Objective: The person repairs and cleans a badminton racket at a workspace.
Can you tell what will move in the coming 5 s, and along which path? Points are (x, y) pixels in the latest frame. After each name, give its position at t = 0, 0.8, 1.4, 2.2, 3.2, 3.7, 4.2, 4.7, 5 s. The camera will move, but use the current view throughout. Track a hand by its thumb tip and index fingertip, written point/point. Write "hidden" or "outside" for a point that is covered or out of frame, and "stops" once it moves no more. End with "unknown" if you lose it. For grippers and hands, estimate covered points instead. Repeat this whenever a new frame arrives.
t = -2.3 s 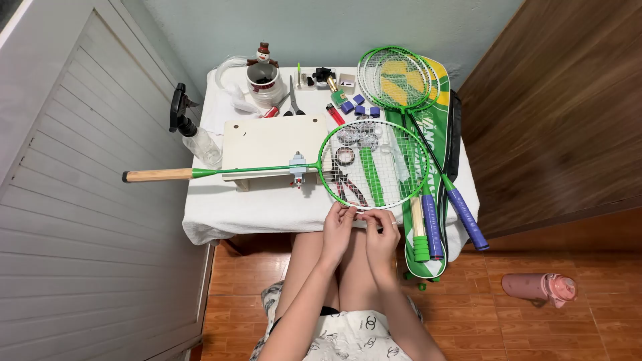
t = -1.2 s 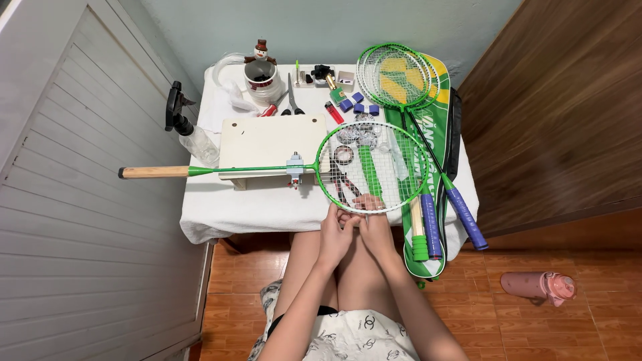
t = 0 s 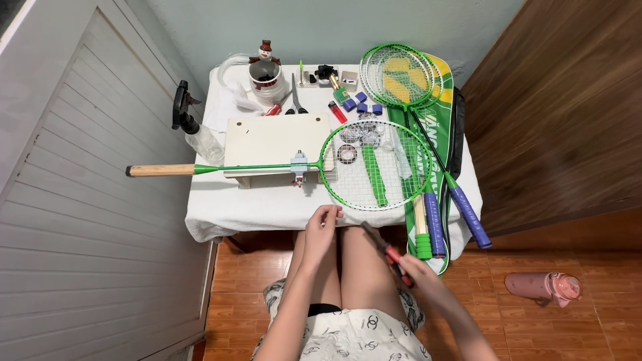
red and black pliers: (388, 253) (393, 234) (402, 227) (404, 226) (352, 197) (346, 186) (379, 244) (346, 74) (314, 93)
left hand: (334, 208)/(340, 209) (352, 202)/(361, 211) (351, 201)/(360, 213) (351, 201)/(361, 214) (364, 215)/(363, 211) (365, 215)/(363, 208) (334, 224)/(338, 219) (316, 210)/(321, 215) (303, 169)/(309, 174)
right hand: (402, 261)/(403, 273) (412, 247)/(413, 251) (419, 244)/(416, 227) (421, 244)/(419, 229) (359, 227)/(368, 218) (348, 208)/(357, 192) (394, 255)/(392, 259) (351, 94)/(362, 99) (313, 111)/(325, 117)

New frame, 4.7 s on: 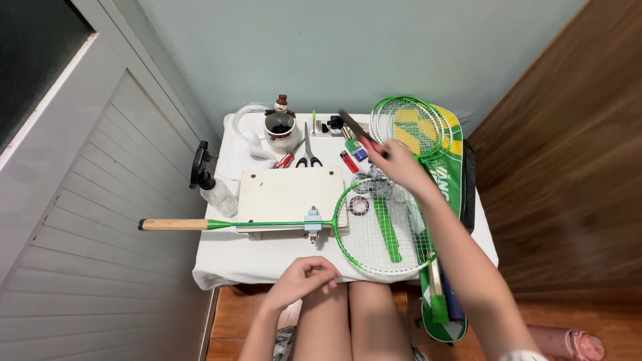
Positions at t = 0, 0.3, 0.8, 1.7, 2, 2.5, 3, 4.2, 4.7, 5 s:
red and black pliers: (365, 136) (328, 143) (333, 155) (340, 164) stops
black-handled scissors: (308, 151) (308, 151) (308, 151) (308, 151) (308, 151) (308, 150) (348, 119) (479, 319) (465, 305) (447, 302)
left hand: (332, 273)/(337, 277) (320, 231)/(326, 235) (310, 171)/(312, 176) (296, 163)/(298, 160) (296, 162)/(297, 159) (301, 161)/(299, 157) (326, 136)/(328, 127) (397, 302)/(400, 299) stops
right hand: (368, 153)/(379, 157) (327, 158)/(338, 164) (330, 169)/(343, 161) (348, 151)/(355, 147) (348, 149)/(354, 146) (345, 149)/(350, 149) (363, 150)/(354, 147) (494, 340)/(507, 326) (475, 321)/(464, 309) (460, 319)/(459, 308)

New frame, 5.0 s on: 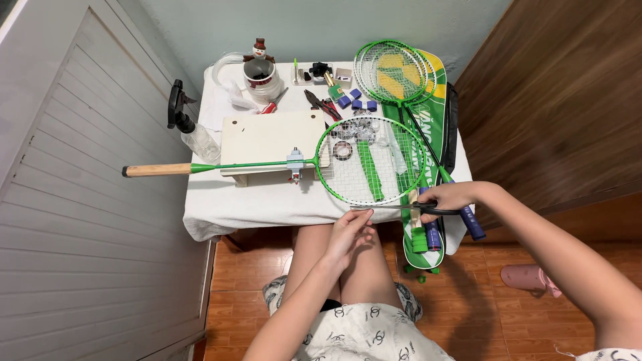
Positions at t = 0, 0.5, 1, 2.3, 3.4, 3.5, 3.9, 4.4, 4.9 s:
black-handled scissors: (409, 207) (406, 206) (407, 209) (352, 205) (305, 180) (295, 182) (306, 189) stops
left hand: (368, 213)/(370, 215) (369, 214)/(368, 216) (368, 214)/(369, 216) (291, 108)/(283, 93) (287, 177)/(279, 153) stops
right hand: (422, 223)/(424, 219) (418, 226)/(423, 221) (417, 228)/(426, 223) (356, 227)/(367, 219) (326, 205)/(329, 195) (321, 204)/(327, 191) (286, 185)/(316, 155) (285, 184)/(296, 152) (285, 184)/(296, 151)

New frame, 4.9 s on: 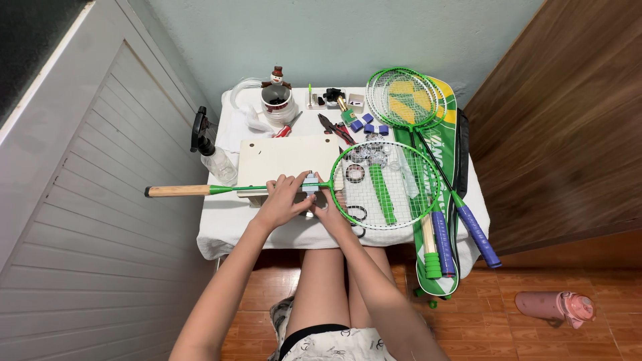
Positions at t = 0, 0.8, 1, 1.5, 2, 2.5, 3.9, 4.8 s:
left hand: (313, 201)/(307, 173) (314, 200)/(307, 171) (313, 200)/(307, 171) (311, 199)/(308, 171) (307, 205)/(305, 173) (306, 195)/(302, 172) (303, 191)/(296, 168) (301, 190)/(294, 168)
right hand: (306, 204)/(318, 172) (309, 206)/(317, 179) (311, 205)/(317, 188) (317, 203)/(318, 187) (318, 204)/(319, 196) (307, 206)/(308, 201) (292, 223)/(298, 210) (295, 227)/(306, 210)

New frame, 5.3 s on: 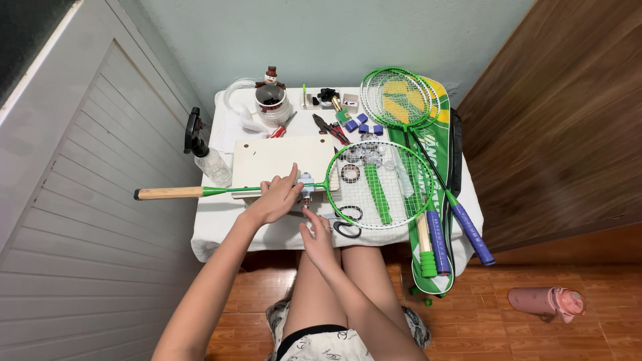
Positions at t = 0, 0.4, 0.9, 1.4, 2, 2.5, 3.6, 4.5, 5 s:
green and white badminton racket with bare wooden handle: (326, 185) (328, 185) (324, 182) (328, 148) (349, 138) (348, 171) (353, 183) stops
left hand: (301, 187)/(293, 166) (301, 187)/(293, 165) (299, 185)/(290, 165) (299, 171)/(304, 158) (354, 172)/(360, 165) (352, 175)/(363, 169) (355, 181)/(368, 179) stops
right hand: (302, 226)/(306, 209) (301, 222)/(313, 194) (289, 226)/(300, 205) (303, 235)/(312, 211) (370, 235)/(362, 225) (346, 260)/(346, 256) (371, 109)/(362, 98) (375, 95)/(366, 83) (378, 88)/(369, 78)

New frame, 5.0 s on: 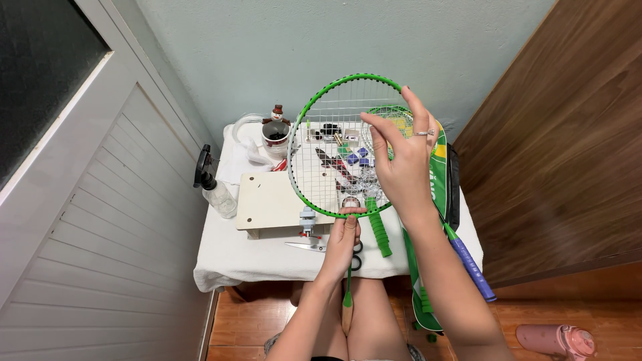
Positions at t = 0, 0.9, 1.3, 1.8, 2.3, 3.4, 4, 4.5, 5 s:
right hand: (373, 131)/(365, 122) (368, 134)/(359, 128) (367, 135)/(358, 129) (372, 146)/(365, 139) (378, 146)/(370, 135) (361, 161)/(352, 154) (355, 156)/(347, 149) (357, 158)/(348, 150) (373, 156)/(367, 149)

